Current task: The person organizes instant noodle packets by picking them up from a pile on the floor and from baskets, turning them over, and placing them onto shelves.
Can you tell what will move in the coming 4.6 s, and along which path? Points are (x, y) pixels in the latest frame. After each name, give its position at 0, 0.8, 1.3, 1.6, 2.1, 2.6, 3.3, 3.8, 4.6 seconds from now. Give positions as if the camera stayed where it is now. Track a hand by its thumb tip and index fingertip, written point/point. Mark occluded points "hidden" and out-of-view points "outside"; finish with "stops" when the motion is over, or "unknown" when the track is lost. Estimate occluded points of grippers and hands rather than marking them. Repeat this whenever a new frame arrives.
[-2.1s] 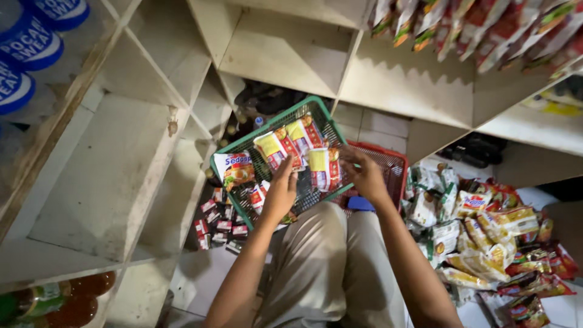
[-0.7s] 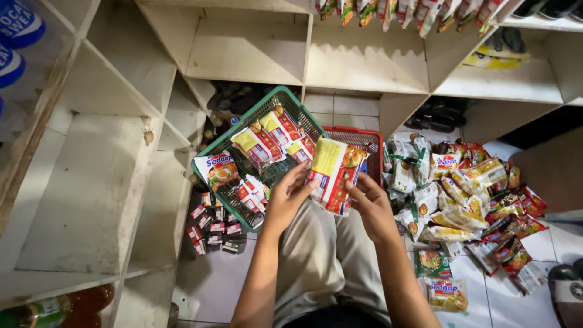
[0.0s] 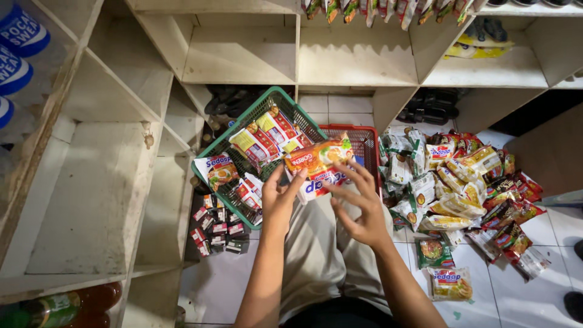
Mie Sedaap Goreng noodle packet: (321, 167) (334, 187) (335, 188) (334, 188) (326, 191) (322, 192) (328, 196) (323, 178) (359, 166)
left hand: (303, 172)/(302, 158) (309, 186)/(304, 162) (299, 174)/(298, 166) (300, 176)/(297, 170) (288, 175)/(286, 170) (281, 175)/(281, 171) (290, 176)/(293, 170) (300, 176)/(302, 172) (290, 160)/(291, 147)
right hand: (333, 203)/(325, 185) (369, 175)/(354, 173) (371, 176)/(355, 176) (367, 175)/(358, 170) (366, 178)/(355, 176) (366, 178)/(359, 176) (367, 184)/(367, 185) (329, 192)/(337, 165) (367, 175)/(366, 162)

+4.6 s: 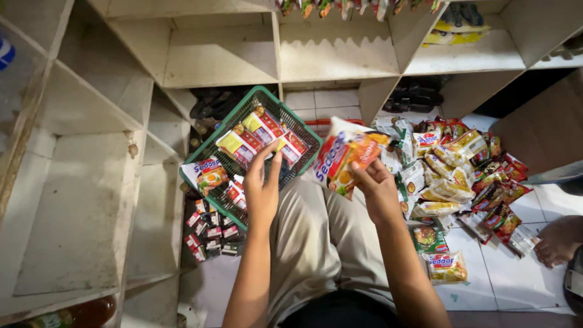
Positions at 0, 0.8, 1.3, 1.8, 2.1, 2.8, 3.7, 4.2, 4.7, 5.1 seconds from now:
Mie Sedaap Goreng noodle packet: (348, 157) (332, 182) (330, 180) (328, 153) (365, 116) outside outside hidden hidden hidden
left hand: (278, 156)/(278, 143) (303, 170)/(306, 163) (295, 163)/(300, 155) (302, 150)/(304, 140) (353, 132)/(353, 119) outside (360, 16)/outside (248, 158)/(232, 138) (242, 152)/(225, 142) (245, 159)/(223, 142)
right hand: (357, 166)/(356, 152) (372, 165)/(360, 158) (372, 169)/(366, 169) (354, 177)/(364, 150) (348, 163)/(384, 124) outside outside (276, 134)/(277, 123) (249, 152)/(251, 129) (246, 148)/(246, 127)

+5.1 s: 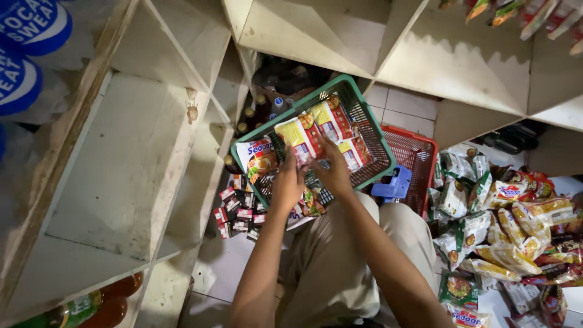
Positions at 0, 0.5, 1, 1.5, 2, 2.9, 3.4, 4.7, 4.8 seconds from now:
Mie Sedaap Goreng noodle packet: (301, 138) (331, 185) (393, 230) (398, 242) (403, 243) (414, 231) (403, 232) (445, 230) (437, 231)
left hand: (304, 169)/(287, 144) (317, 215)/(309, 189) (356, 243)/(360, 225) (361, 235)/(364, 228) (369, 250)/(364, 223) (382, 248)/(377, 232) (359, 236)/(354, 237) (377, 238)/(361, 199) (370, 237)/(355, 199)
right hand: (310, 159)/(319, 135) (352, 211)/(356, 185) (423, 246)/(418, 232) (465, 259)/(440, 257) (465, 270)/(449, 262) (477, 261)/(466, 253) (469, 266)/(462, 269) (507, 269)/(499, 268) (502, 266)/(493, 264)

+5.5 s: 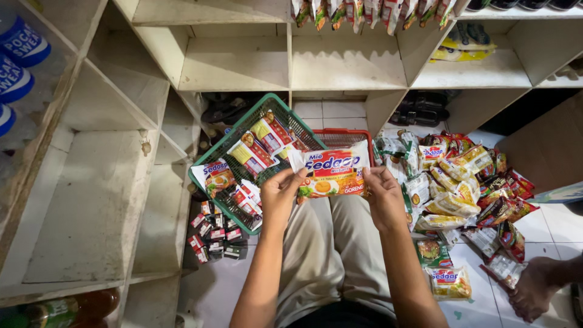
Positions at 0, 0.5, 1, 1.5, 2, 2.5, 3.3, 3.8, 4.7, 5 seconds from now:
Mie Sedaap Goreng noodle packet: (332, 172) (339, 170) (347, 135) (417, 62) outside outside outside outside hidden hidden
left hand: (303, 172)/(305, 171) (302, 155)/(307, 150) (318, 136)/(318, 123) (410, 100)/(410, 80) outside outside (405, 20)/outside (406, 3)/outside (262, 169)/(249, 146) (262, 152)/(254, 133)
right hand: (369, 172)/(369, 173) (378, 170)/(377, 169) (351, 173)/(367, 147) (391, 115)/(427, 81) outside outside outside outside (289, 139)/(285, 125) (279, 142)/(279, 121)

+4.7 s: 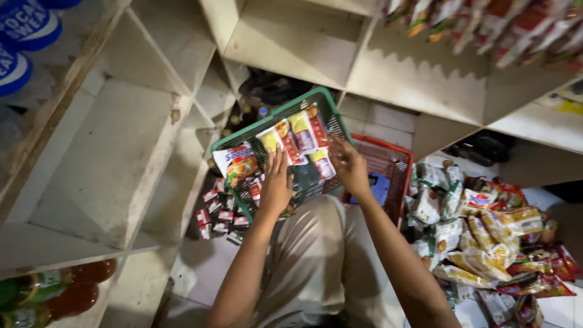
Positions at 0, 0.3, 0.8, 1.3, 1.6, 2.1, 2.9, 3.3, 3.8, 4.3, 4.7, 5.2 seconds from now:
Mie Sedaap Goreng noodle packet: (308, 128) (308, 128) (310, 124) (322, 144) (318, 141) (316, 136) (357, 185) (388, 218) (405, 263) (404, 262) (418, 261) (403, 259)
green plastic basket: (284, 159) (284, 159) (284, 159) (284, 154) (281, 151) (282, 143) (283, 160) stops
white and orange Sedaap noodle packet: (236, 164) (236, 164) (236, 164) (236, 164) (235, 151) (239, 131) (260, 140) stops
left hand: (291, 175)/(284, 148) (295, 153)/(293, 130) (308, 153)/(299, 131) (252, 184)/(236, 163) (240, 172)/(223, 151) (260, 160)/(250, 131) (354, 209)/(354, 170) (363, 213)/(362, 203) (381, 231)/(387, 208) (370, 233)/(388, 228) (429, 282)/(433, 234) (375, 241)/(380, 232)
right hand: (330, 154)/(331, 138) (316, 146)/(323, 124) (317, 145)/(323, 123) (347, 151)/(344, 147) (340, 138)/(341, 137) (336, 136)/(335, 131) (382, 184)/(378, 175) (406, 250)/(413, 219) (438, 268)/(432, 252) (455, 271)/(436, 274) (460, 272)/(444, 266) (464, 265)/(441, 260)

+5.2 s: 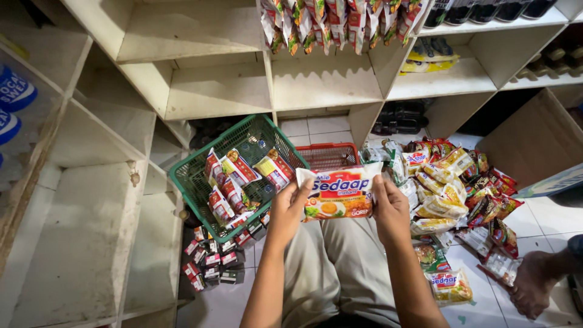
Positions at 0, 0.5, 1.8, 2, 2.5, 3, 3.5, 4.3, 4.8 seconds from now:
Mie Sedaap Goreng noodle packet: (338, 192) (329, 173) (333, 172) (334, 171) (326, 183) (329, 199) (340, 197) (442, 68) outside
left hand: (310, 184)/(315, 181) (299, 192)/(294, 175) (343, 198)/(338, 165) (296, 185)/(279, 160) (284, 176)/(289, 171) (292, 179)/(297, 176) (300, 185)/(306, 180) (441, 105)/(444, 89) outside
right hand: (379, 177)/(366, 183) (367, 183)/(357, 180) (371, 183)/(360, 183) (375, 179)/(361, 179) (366, 183)/(353, 184) (367, 178)/(357, 171) (378, 171)/(369, 169) (414, 117)/(446, 82) outside

